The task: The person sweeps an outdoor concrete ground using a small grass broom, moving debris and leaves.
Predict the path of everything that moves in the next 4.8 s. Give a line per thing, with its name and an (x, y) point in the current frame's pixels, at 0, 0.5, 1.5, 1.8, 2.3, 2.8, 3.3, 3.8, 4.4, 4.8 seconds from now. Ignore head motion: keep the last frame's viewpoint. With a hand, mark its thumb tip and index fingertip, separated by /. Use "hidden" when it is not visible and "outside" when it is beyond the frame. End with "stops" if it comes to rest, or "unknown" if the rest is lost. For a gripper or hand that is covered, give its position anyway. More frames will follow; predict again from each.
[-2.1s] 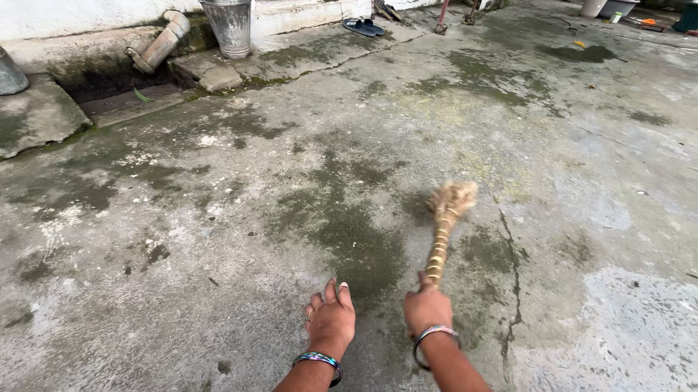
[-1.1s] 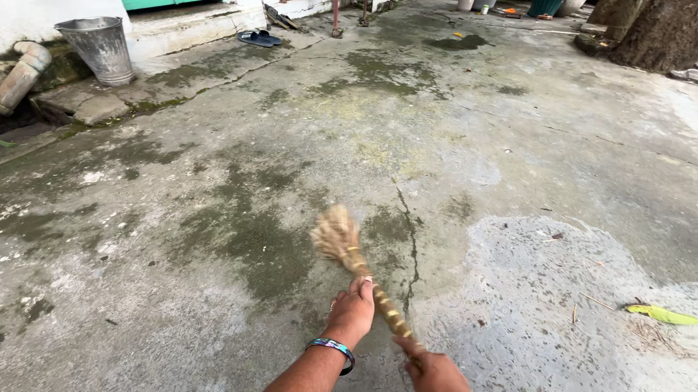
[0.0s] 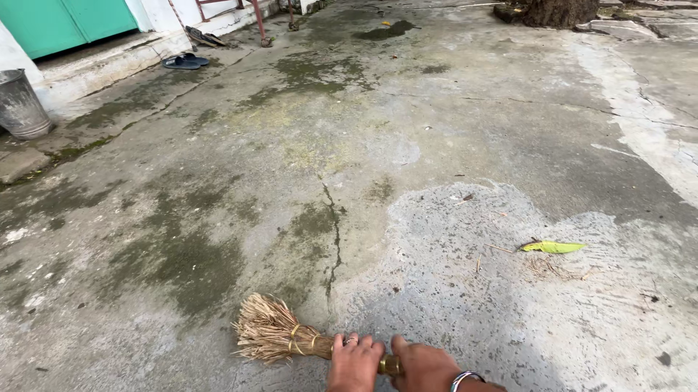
small grass broom: (316, 345) (511, 279) (454, 222) (396, 256) (384, 272) (561, 260) (575, 290) (286, 335) (269, 254) outside
long yellow-green leaf: (553, 247) (553, 247) (553, 247) (553, 247) (553, 247) (599, 232) hidden hidden hidden hidden
left hand: (372, 377)/(377, 356) (411, 353)/(410, 334) (397, 313)/(391, 283) (410, 321)/(406, 289) (417, 309)/(413, 270) (430, 346)/(429, 307) (432, 343)/(432, 306) (355, 351)/(368, 299) (251, 312)/(270, 275) (117, 332)/(123, 322)
right hand: (398, 381)/(399, 350) (585, 326)/(568, 314) (476, 283)/(464, 264) (452, 309)/(444, 303) (456, 339)/(441, 320) (605, 341)/(592, 320) (669, 377)/(650, 347) (372, 382)/(364, 373) (319, 336)/(309, 293) outside/(95, 381)

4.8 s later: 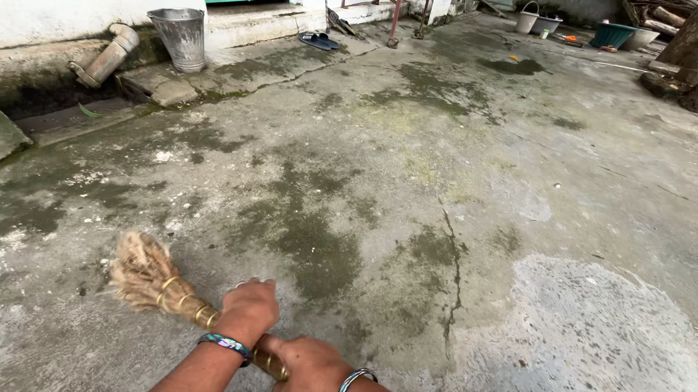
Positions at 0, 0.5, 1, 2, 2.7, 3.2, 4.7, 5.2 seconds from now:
small grass broom: (196, 310) (384, 252) (176, 321) (353, 234) (307, 226) (390, 192) (363, 167) (330, 180)
left hand: (265, 301)/(266, 292) (248, 331)/(259, 312) (250, 327)/(237, 320) (345, 289)/(339, 284) (338, 251)/(333, 254) (350, 253)/(358, 234) (354, 232)/(350, 228) (335, 224)/(334, 220)
right hand: (281, 389)/(261, 347) (409, 306)/(403, 283) (349, 304)/(333, 277) (387, 284)/(375, 269) (368, 284)/(349, 266) (430, 229)/(413, 219) (382, 204)/(374, 193) (373, 209)/(349, 195)

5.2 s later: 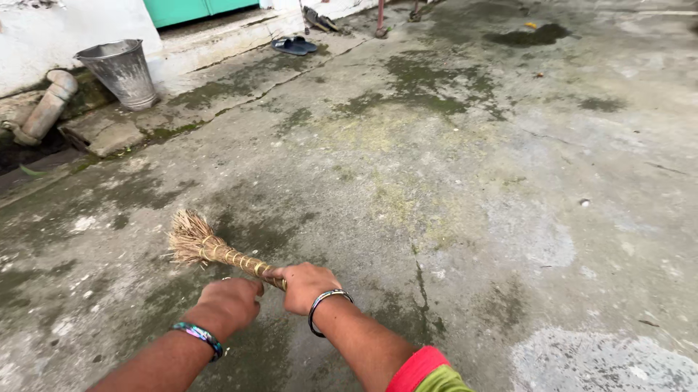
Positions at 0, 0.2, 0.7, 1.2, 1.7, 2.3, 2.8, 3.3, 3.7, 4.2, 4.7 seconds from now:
small grass broom: (229, 256) (221, 245) (176, 282) (187, 296) (193, 303) (185, 297) (189, 273) (212, 282) (257, 269) (234, 266) (84, 277)
left hand: (254, 307)/(258, 296) (264, 301)/(266, 283) (218, 330)/(222, 318) (235, 343)/(252, 323) (261, 346)/(264, 349) (239, 345)/(249, 341) (249, 310)/(267, 299) (247, 312)/(270, 301) (280, 324)/(293, 323) (264, 314)/(275, 313) (161, 314)/(170, 294)
right hand: (296, 294)/(264, 271) (285, 300)/(264, 276) (232, 345)/(223, 316) (255, 363)/(264, 331) (268, 382)/(272, 346) (259, 379)/(264, 343) (285, 345)/(288, 316) (269, 340)/(282, 327) (278, 356)/(295, 342) (246, 352)/(270, 334) (110, 357)/(136, 329)

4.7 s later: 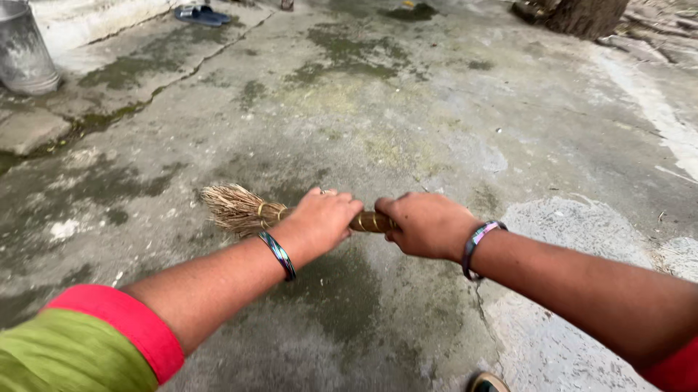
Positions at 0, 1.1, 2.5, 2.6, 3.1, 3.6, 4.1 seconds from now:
small grass broom: (286, 217) (241, 191) (333, 160) (375, 151) (177, 183) (303, 149) (241, 162)
left hand: (349, 234)/(353, 216) (299, 209)/(307, 192) (288, 188)/(291, 191) (292, 186)/(295, 188) (234, 191)/(234, 183) (206, 182)/(211, 182) (169, 137)/(168, 140)
right hand: (388, 239)/(386, 223) (321, 199)/(318, 188) (373, 192)/(376, 190) (401, 182)/(399, 170) (238, 208)/(230, 200) (298, 184)/(307, 184) (261, 195)/(261, 189)

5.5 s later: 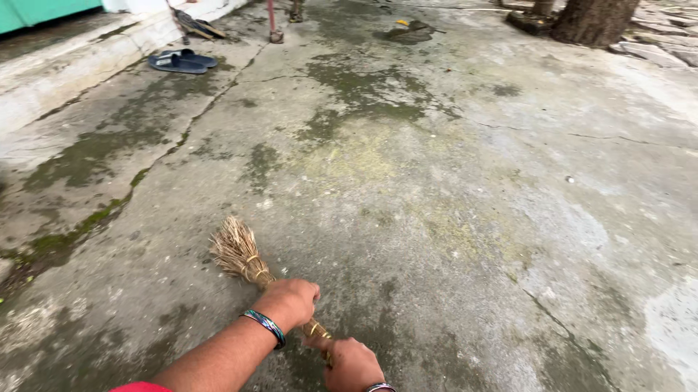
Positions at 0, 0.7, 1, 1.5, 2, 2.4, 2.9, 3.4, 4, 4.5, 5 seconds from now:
small grass broom: (268, 283) (267, 297) (412, 269) (197, 343) (322, 272) (52, 383) (355, 217) (268, 256) (242, 257) (331, 203) (300, 271)
left hand: (309, 300)/(315, 298) (283, 328)/(309, 302) (254, 331)/(282, 300) outside/(187, 362) outside (118, 379)/(149, 330) (164, 362)/(181, 321) (257, 285)/(275, 260) (250, 291)/(266, 268) (258, 291)/(273, 259) (240, 320)/(267, 287)
right hand: (336, 361)/(324, 339) (343, 381)/(319, 359) (429, 348)/(423, 328) outside (318, 347)/(310, 323) outside (352, 281)/(352, 263) (323, 326)/(315, 322) (301, 333)/(294, 326) (351, 288)/(368, 261) (369, 307)/(376, 288)

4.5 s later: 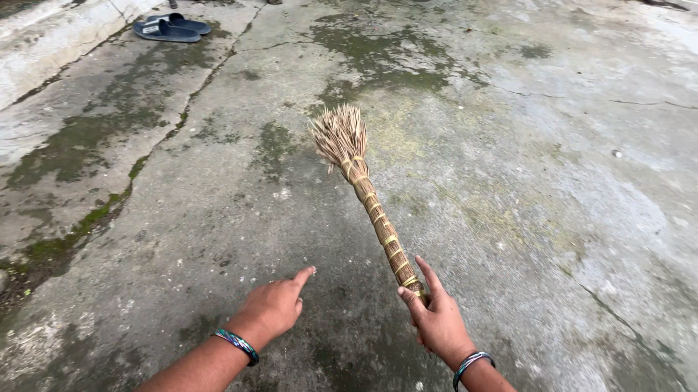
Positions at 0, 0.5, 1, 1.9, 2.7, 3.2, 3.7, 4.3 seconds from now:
small grass broom: (372, 204) (351, 291) (438, 264) (287, 304) (345, 217) (230, 237) (377, 161) (275, 168)
left hand: (296, 306)/(308, 268) (289, 352)/(315, 311) (338, 326)/(348, 291) (265, 327)/(278, 293) (277, 248)/(285, 246) (246, 237)/(263, 213) (230, 224)/(245, 211) (265, 205)/(272, 203)
right hand: (401, 302)/(415, 268) (438, 335)/(441, 309) (546, 303)/(520, 270) (409, 312)/(348, 307) (414, 251)/(393, 231) (315, 257)/(311, 257) (394, 208)/(396, 197) (331, 201)/(314, 193)

